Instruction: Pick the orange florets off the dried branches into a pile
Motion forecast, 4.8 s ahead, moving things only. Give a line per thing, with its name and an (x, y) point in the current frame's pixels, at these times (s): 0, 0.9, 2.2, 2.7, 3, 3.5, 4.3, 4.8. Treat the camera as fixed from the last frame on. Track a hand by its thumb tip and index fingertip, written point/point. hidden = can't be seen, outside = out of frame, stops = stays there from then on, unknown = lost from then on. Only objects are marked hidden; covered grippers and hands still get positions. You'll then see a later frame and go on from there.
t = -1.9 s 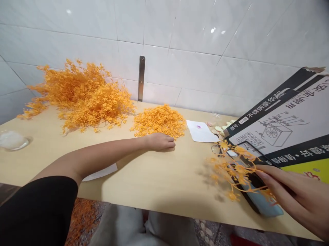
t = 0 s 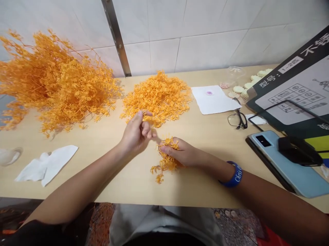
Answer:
orange dried flower branch: (166, 159) (170, 148) (163, 141) (162, 148) (169, 147) (164, 143) (164, 147) (165, 144)
left hand: (146, 112)/(156, 115) (154, 115)/(154, 107) (143, 106)/(151, 115) (147, 109)/(151, 111) (150, 113)/(154, 110) (160, 119)/(163, 130) (160, 120)/(159, 131) (167, 128)/(173, 138)
right hand: (158, 147)/(169, 154) (163, 135)/(169, 145) (163, 131)/(163, 139) (155, 154)/(163, 160) (158, 140)/(174, 149) (159, 146)/(172, 153) (158, 153)/(175, 158) (159, 143)/(168, 152)

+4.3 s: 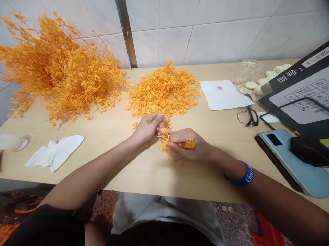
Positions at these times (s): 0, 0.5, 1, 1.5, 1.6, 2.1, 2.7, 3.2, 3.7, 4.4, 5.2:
orange dried flower branch: (171, 140) (173, 137) (178, 132) (180, 138) (179, 138) (175, 140) (177, 138) (178, 131) (174, 131) (176, 127) (179, 131)
left hand: (168, 113)/(166, 124) (177, 120)/(180, 132) (166, 108)/(172, 114) (155, 106)/(161, 116) (154, 103)/(160, 111) (172, 114)/(171, 127) (178, 117)/(177, 131) (165, 108)/(169, 110) (170, 112)/(170, 125) (161, 123)/(166, 127) (154, 105)/(154, 119)
right hand: (166, 145)/(183, 151) (166, 136)/(174, 145) (172, 125)/(177, 136) (169, 132)/(179, 142) (171, 128)/(181, 139) (174, 129)/(175, 141) (177, 124)/(178, 138) (186, 115)/(182, 127) (183, 119)/(178, 130) (182, 116)/(176, 122) (170, 135)/(178, 142)

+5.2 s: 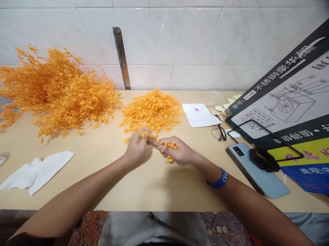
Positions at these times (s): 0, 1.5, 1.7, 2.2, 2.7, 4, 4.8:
orange dried flower branch: (166, 146) (161, 140) (161, 139) (162, 132) (161, 144) (160, 154) (164, 139)
left hand: (145, 124)/(145, 135) (146, 122)/(151, 126) (139, 115)/(140, 124) (145, 118)/(147, 123) (156, 128)/(163, 132) (145, 119)/(147, 128) (140, 122)/(144, 116)
right hand: (158, 148)/(166, 155) (161, 141)/(165, 147) (165, 140)/(169, 149) (168, 129)/(164, 132) (152, 150)/(156, 151) (155, 158)/(166, 164) (164, 145)/(159, 132)

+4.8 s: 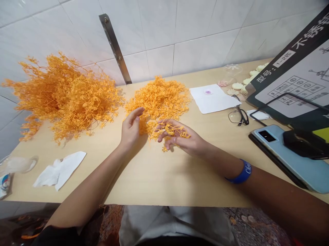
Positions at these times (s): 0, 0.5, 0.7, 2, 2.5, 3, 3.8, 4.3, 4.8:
orange dried flower branch: (167, 132) (173, 133) (173, 140) (168, 132) (175, 133) (175, 137) (166, 140) (158, 141) (178, 170)
left hand: (141, 116)/(144, 109) (142, 118)/(148, 112) (153, 126)/(164, 121) (146, 117)/(148, 107) (176, 152)/(177, 136) (177, 152)/(174, 123) (134, 114)/(140, 122) (152, 119)/(156, 115) (173, 147)/(177, 143)
right hand: (167, 139)/(161, 125) (168, 128)/(163, 138) (165, 134)/(168, 147) (169, 141)/(157, 128) (186, 112)/(158, 118) (179, 117)/(156, 116) (165, 141)/(155, 145) (171, 131)/(152, 128) (175, 130)/(165, 172)

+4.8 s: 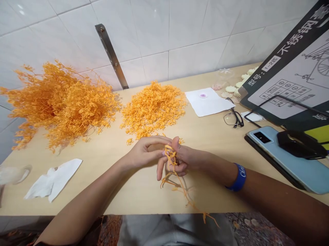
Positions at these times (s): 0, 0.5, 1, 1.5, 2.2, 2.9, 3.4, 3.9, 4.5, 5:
orange dried flower branch: (176, 176) (171, 175) (170, 180) (149, 184) (141, 172) outside hidden hidden hidden hidden
left hand: (170, 152)/(174, 148) (153, 132)/(150, 134) (150, 126)/(144, 130) (137, 123)/(144, 118) (142, 150)/(151, 144) outside (79, 202)/(84, 208) (89, 137)/(88, 140) (88, 134)/(86, 136) (85, 133)/(86, 130)
right hand: (172, 135)/(163, 178) (160, 147)/(156, 170) (156, 157)/(166, 174) (151, 167)/(147, 171) (151, 172)/(147, 177) (126, 194)/(116, 192) (125, 198)/(121, 204) stops

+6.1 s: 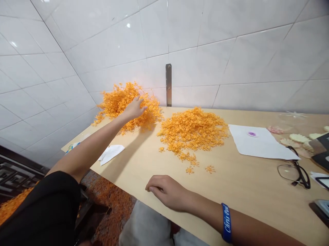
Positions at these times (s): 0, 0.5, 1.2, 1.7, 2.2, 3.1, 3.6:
orange dried flower branch: (141, 109) (130, 85) (118, 58) (114, 37) (157, 159) (134, 138) (103, 121)
left hand: (151, 105)/(145, 98) (130, 71)/(127, 70) (108, 31)/(108, 39) (107, 1)/(108, 4) (158, 170)/(167, 162) (135, 151)/(129, 130) (108, 119)/(93, 96)
right hand: (152, 188)/(145, 194) (152, 186)/(145, 192) (152, 188)/(146, 195) (153, 188)/(147, 196) (163, 153)/(152, 164) (153, 176)/(147, 170) (148, 148)/(145, 141)

